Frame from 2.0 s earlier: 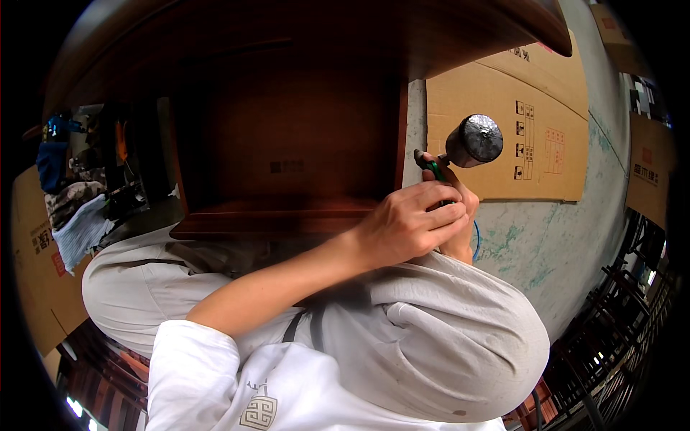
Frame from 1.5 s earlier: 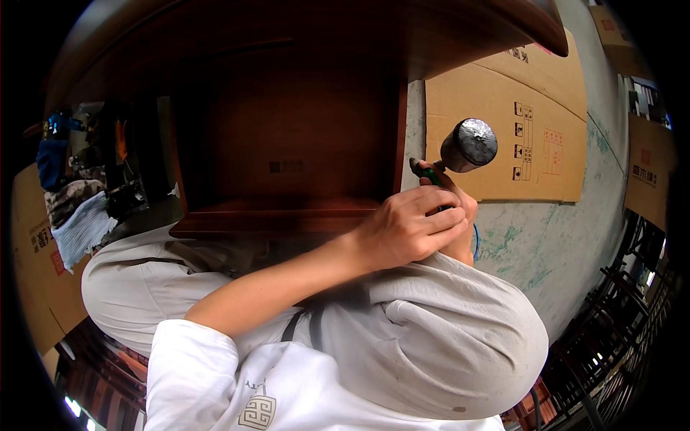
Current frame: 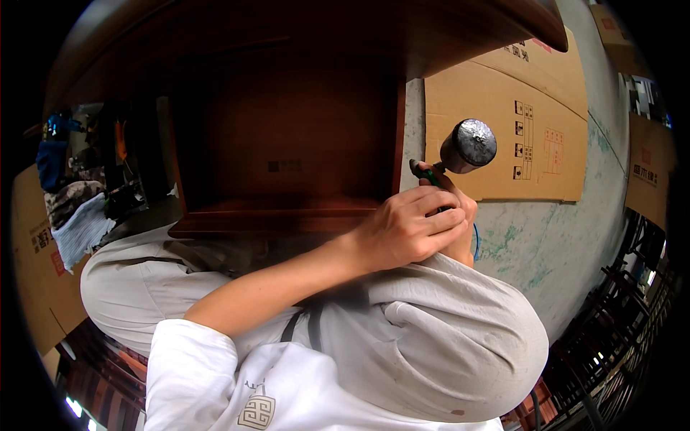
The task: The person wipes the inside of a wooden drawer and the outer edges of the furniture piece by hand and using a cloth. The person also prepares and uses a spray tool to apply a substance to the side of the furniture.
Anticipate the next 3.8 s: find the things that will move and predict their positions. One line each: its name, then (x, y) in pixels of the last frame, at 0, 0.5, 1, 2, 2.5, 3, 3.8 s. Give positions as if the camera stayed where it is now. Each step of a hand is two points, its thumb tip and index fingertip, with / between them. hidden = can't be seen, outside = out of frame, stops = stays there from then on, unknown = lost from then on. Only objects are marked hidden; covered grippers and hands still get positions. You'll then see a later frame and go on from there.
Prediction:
green airbrush spray gun with metal cup: (453, 159) (453, 153) (450, 163) (450, 167) (442, 154) (450, 171) (453, 178)
left hand: (444, 231)/(461, 223) (442, 226)/(460, 217) (443, 234)/(462, 227) (445, 240)/(467, 233) (438, 226)/(456, 214) (439, 246)/(464, 236) (434, 252)/(457, 237)
right hand: (428, 190)/(425, 164) (422, 179)/(426, 154) (425, 193)/(424, 170) (426, 200)/(425, 173) (419, 186)/(418, 159) (446, 192)/(444, 168) (433, 204)/(431, 183)

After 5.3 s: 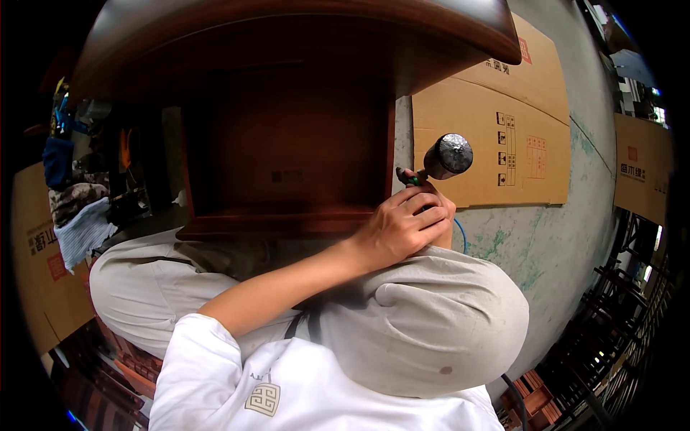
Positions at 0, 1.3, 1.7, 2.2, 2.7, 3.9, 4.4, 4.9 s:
green airbrush spray gun with metal cup: (433, 167) (433, 167) (434, 168) (435, 167) (438, 162) (433, 160) (435, 177) (430, 187)
right hand: (418, 192)/(411, 175) (416, 194)/(411, 174) (415, 193)/(411, 174) (410, 190)/(412, 173) (410, 181)/(416, 162) (411, 183)/(411, 161) (416, 203)/(412, 182) (411, 217)/(409, 196)

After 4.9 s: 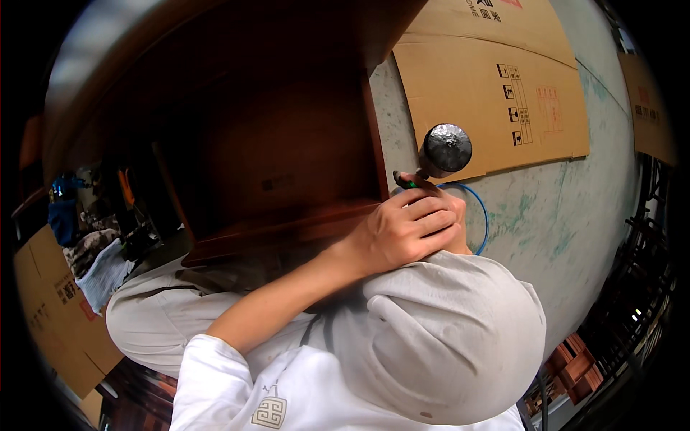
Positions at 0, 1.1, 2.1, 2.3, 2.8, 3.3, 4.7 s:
green airbrush spray gun with metal cup: (430, 166) (437, 159) (429, 143) (426, 141) (429, 148) (431, 151) (445, 129)
left hand: (437, 237)/(455, 228) (341, 240)/(366, 200) (349, 242)/(367, 203) (348, 243)/(367, 202) (350, 242)/(366, 201) (350, 241)/(367, 202) (319, 317)/(333, 288)
right hand: (414, 203)/(407, 180) (414, 185)/(415, 166) (405, 167)/(408, 149) (402, 166)/(405, 148) (407, 175)/(408, 156) (409, 175)/(411, 156) (422, 156)/(417, 148)

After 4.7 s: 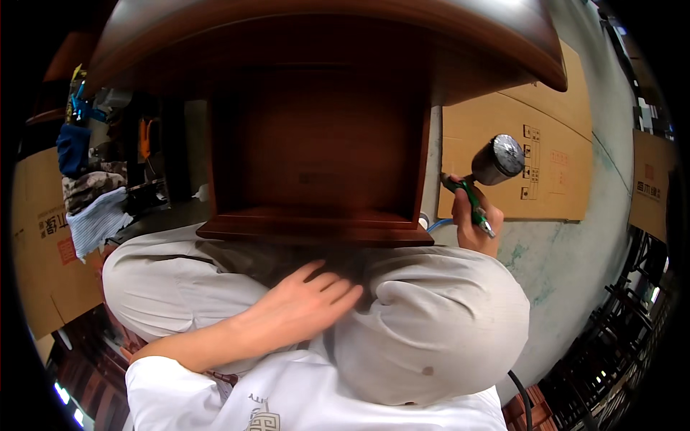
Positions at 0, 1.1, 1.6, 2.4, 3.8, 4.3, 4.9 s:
green airbrush spray gun with metal cup: (482, 173) (463, 165) (247, 116) (223, 110) (319, 188) (247, 126) (218, 119)
left hand: (335, 314)/(356, 289) (128, 181)/(143, 180) (248, 183)/(243, 151) (247, 188)/(241, 155) (244, 194)/(244, 160) (250, 205)/(244, 164) (252, 204)/(244, 166)
right hand: (458, 191)/(455, 183) (458, 217)/(445, 194) (247, 165)/(234, 139) (227, 147)/(214, 126) (321, 221)/(290, 197) (246, 167)/(234, 143) (222, 155)/(213, 139)

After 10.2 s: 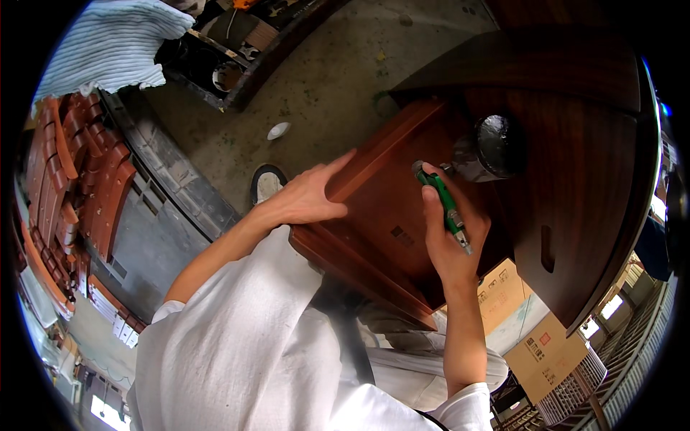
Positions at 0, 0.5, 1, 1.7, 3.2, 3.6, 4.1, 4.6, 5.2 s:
green airbrush spray gun with metal cup: (466, 167) (469, 167) (471, 171) (479, 170) (487, 312) (487, 225) (481, 166) (474, 150) (472, 150)
right hand: (425, 189)/(430, 168) (427, 189)/(433, 167) (428, 193)/(435, 173) (432, 192)/(439, 171) (460, 319)/(475, 302) (447, 240)/(466, 215) (440, 182)/(455, 157) (435, 168)/(446, 145) (433, 169)/(443, 147)

